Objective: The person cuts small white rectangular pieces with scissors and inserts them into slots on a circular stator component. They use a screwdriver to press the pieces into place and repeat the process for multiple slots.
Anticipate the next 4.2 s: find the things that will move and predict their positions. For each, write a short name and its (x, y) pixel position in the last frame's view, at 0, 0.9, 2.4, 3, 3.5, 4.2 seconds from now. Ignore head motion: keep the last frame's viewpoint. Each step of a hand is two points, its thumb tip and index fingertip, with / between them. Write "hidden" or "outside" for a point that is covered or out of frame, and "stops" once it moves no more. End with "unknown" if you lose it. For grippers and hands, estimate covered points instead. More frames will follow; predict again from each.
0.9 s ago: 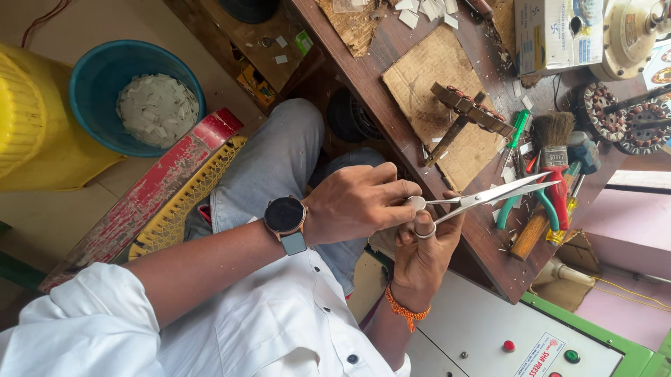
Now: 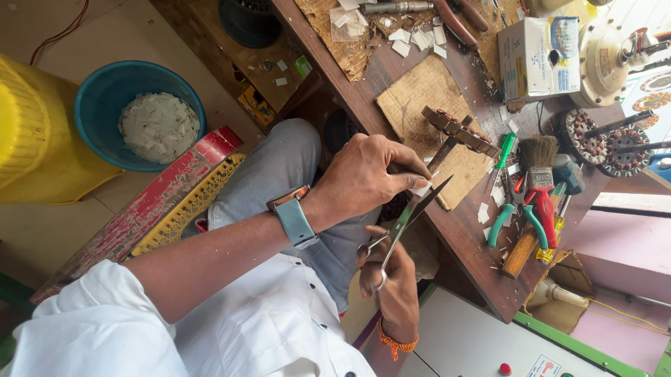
metal scissors: (401, 227) (391, 228) (448, 248) (469, 201) stops
small white rectangular piece: (421, 190) (402, 189) (396, 174) (389, 226) (400, 208) hidden
left hand: (423, 184)/(426, 175) (405, 179)/(401, 177) (392, 175)/(401, 166) (384, 220)/(386, 218) (397, 203)/(395, 197) (418, 206)/(418, 202)
right hand: (371, 269)/(367, 232) (362, 288)/(356, 242) (411, 283)/(419, 257) (469, 232)/(476, 213) (402, 210)/(410, 201) (419, 211)/(428, 207)

